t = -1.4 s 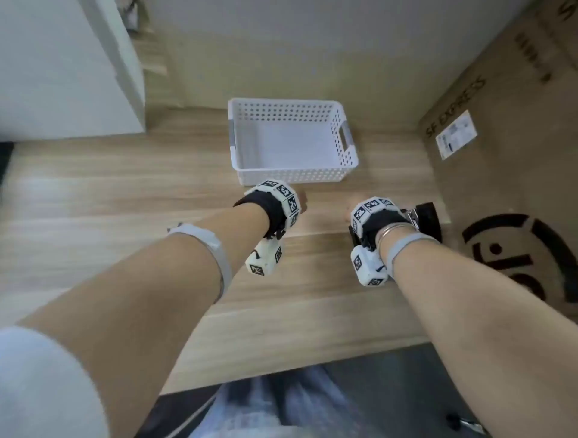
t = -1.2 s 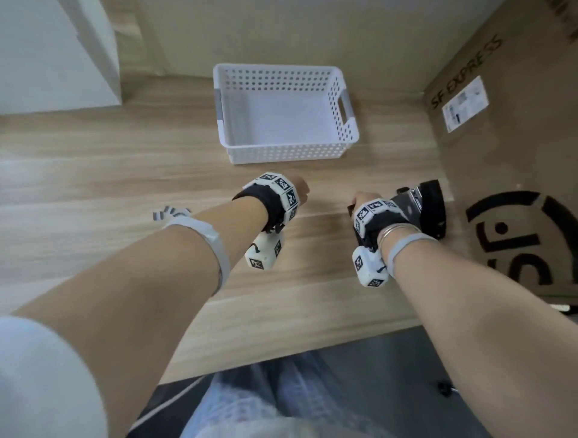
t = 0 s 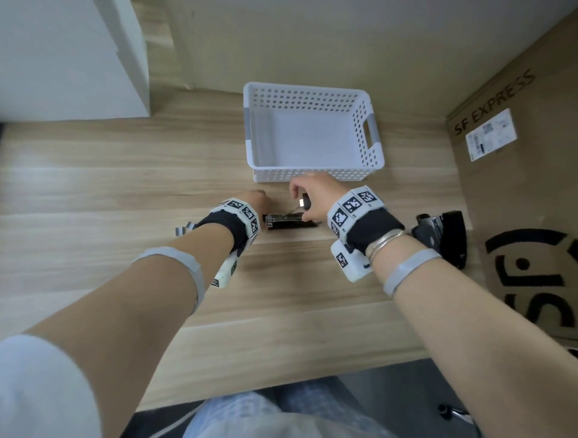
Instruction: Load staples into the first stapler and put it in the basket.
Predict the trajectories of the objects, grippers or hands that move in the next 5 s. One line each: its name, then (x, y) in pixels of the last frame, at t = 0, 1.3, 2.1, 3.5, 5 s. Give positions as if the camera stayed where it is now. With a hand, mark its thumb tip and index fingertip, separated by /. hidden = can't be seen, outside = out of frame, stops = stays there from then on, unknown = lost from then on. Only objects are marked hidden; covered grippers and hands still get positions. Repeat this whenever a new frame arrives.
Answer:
slim black stapler: (291, 219) (307, 221) stops
short silver staple strip: hidden (227, 237) (271, 206) hidden hidden
left hand: (265, 231)/(263, 211) (222, 232)/(223, 231) (269, 208)/(266, 201) (238, 225)/(240, 222) (272, 221)/(274, 216)
right hand: (304, 218)/(296, 200) (276, 209)/(278, 210) (269, 213)/(270, 209) (300, 210)/(289, 208) (285, 213)/(287, 217)

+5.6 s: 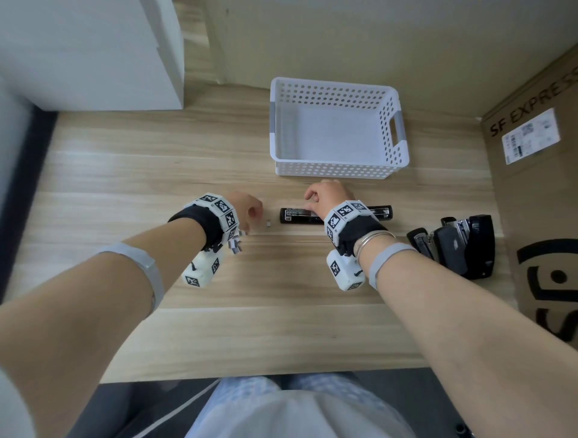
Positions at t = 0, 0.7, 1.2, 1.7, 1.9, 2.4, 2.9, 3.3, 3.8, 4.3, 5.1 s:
short silver staple strip: hidden hidden hidden (295, 196) (296, 199) (298, 205) (301, 211) (297, 211) hidden hidden hidden
short silver staple strip: hidden hidden hidden hidden hidden hidden hidden hidden hidden (288, 200) (303, 211)
left hand: (246, 227)/(256, 216) (244, 214)/(250, 213) (246, 209)/(251, 210) (293, 198)/(293, 193) (298, 200)/(297, 195) (298, 203)/(296, 197) (288, 212)/(287, 205) (270, 217)/(275, 213) (258, 230)/(261, 226) (286, 202)/(285, 213) (269, 209)/(282, 207)
right hand: (308, 202)/(306, 198) (302, 206)/(302, 203) (301, 203)/(300, 202) (294, 194)/(292, 198) (294, 200)/(295, 201) (297, 206)/(296, 199) (305, 209)/(304, 211) (297, 210)/(299, 208) (313, 203)/(309, 201) (284, 210)/(283, 198) (303, 209)/(300, 211)

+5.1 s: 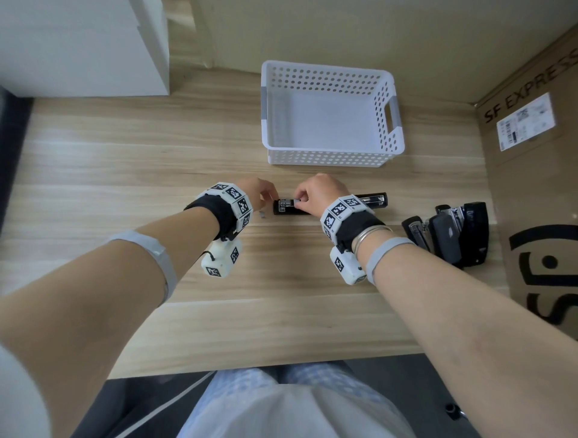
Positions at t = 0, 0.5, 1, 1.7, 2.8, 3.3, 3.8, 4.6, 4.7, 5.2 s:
slim black stapler: (321, 205) (321, 205) (321, 205) (321, 205) (321, 206) (328, 206) (283, 201) (301, 170) (305, 145) (294, 112)
short silver staple strip: hidden hidden (232, 233) (282, 195) hidden hidden hidden hidden hidden hidden
left hand: (262, 199)/(276, 198) (227, 214)/(242, 216) (233, 236)/(238, 229) (281, 201)/(277, 192) (278, 212)/(279, 196) (278, 211)/(282, 197) (281, 202)/(277, 194) (284, 168)/(296, 157) (282, 142)/(296, 128) (269, 103)/(270, 95)
right hand: (297, 199)/(294, 201) (304, 200)/(298, 194) (300, 200)/(300, 196) (285, 201)/(283, 196) (336, 189)/(330, 196) (371, 208)/(363, 192) (285, 207)/(281, 196) (312, 188)/(309, 169) (309, 164)/(312, 143) (287, 106)/(298, 122)

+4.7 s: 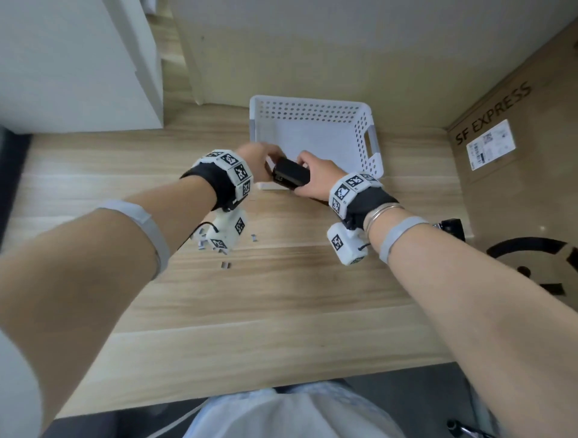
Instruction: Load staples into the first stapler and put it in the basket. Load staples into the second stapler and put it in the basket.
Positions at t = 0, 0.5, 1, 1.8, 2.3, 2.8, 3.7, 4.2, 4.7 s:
slim black stapler: (291, 173) (281, 143) (273, 151) stops
large dark gray stapler: hidden hidden hidden hidden (407, 235) (300, 232) (334, 234) (339, 232) (339, 232)
left hand: (270, 172)/(283, 158) (257, 136)/(258, 128) (256, 137)/(259, 129) (339, 196)/(348, 202) (328, 223)/(337, 220) (283, 244)/(282, 223) (284, 248)/(280, 225) (254, 232)/(261, 209) (198, 233)/(195, 224)
right hand: (296, 191)/(298, 171) (274, 138)/(285, 151) (262, 147)/(276, 152) (393, 210)/(395, 203) (397, 243)/(408, 225) (309, 233)/(301, 223) (387, 215)/(386, 215) (311, 218)/(313, 188) (290, 213)/(287, 203)

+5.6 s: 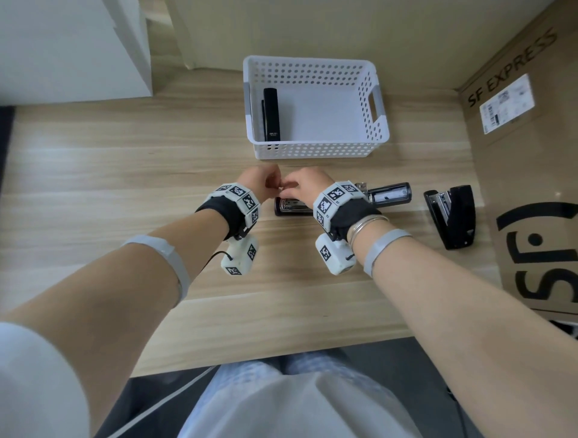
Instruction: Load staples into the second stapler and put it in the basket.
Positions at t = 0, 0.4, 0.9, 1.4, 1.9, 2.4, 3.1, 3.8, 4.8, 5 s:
short silver staple strip: (281, 188) (296, 197) (295, 201) hidden hidden hidden hidden hidden hidden hidden
left hand: (276, 192)/(277, 185) (288, 195)/(288, 189) (287, 193)/(284, 193) (297, 198)/(292, 194) (287, 197)/(291, 195) (224, 190)/(236, 181) (220, 195)/(227, 193) (282, 188)/(289, 184) (235, 195)/(248, 192) (229, 202)/(242, 197)
right hand: (280, 192)/(278, 184) (300, 202)/(299, 198) (297, 205)/(299, 200) (296, 206)/(301, 200) (292, 201)/(298, 202) (315, 194)/(306, 196) (302, 193)/(291, 197) (296, 196)/(294, 192) (314, 194)/(303, 194) (309, 195)/(297, 195)

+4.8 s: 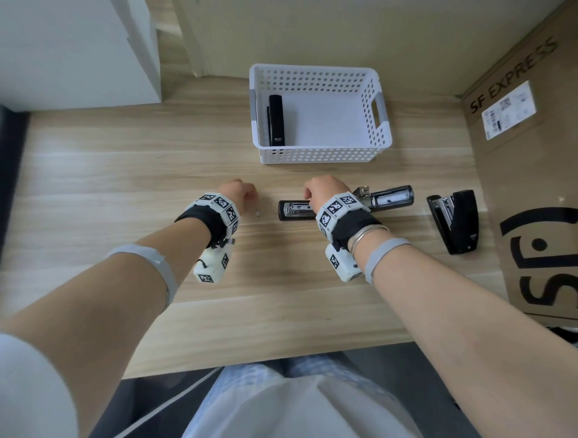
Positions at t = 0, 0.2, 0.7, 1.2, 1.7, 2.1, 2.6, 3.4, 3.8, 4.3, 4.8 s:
short silver staple strip: hidden hidden hidden (252, 208) (254, 206) (271, 200) (294, 192) (301, 204) hidden hidden hidden
left hand: (242, 199)/(253, 196) (235, 205)/(248, 200) (230, 208)/(236, 200) (244, 201)/(254, 199) (244, 211)/(245, 205) (267, 195)/(267, 193) (291, 200)/(292, 196) (288, 201)/(288, 199) (251, 190)/(265, 187) (255, 202)/(261, 195) (288, 189)/(289, 182)
right hand: (318, 198)/(308, 198) (314, 199)/(302, 199) (312, 201)/(302, 202) (313, 201)/(300, 202) (312, 198)/(300, 202) (297, 198)/(291, 198) (294, 196)/(294, 188) (304, 203)/(304, 202) (302, 203)/(303, 205) (310, 202)/(308, 199) (295, 193)/(290, 187)

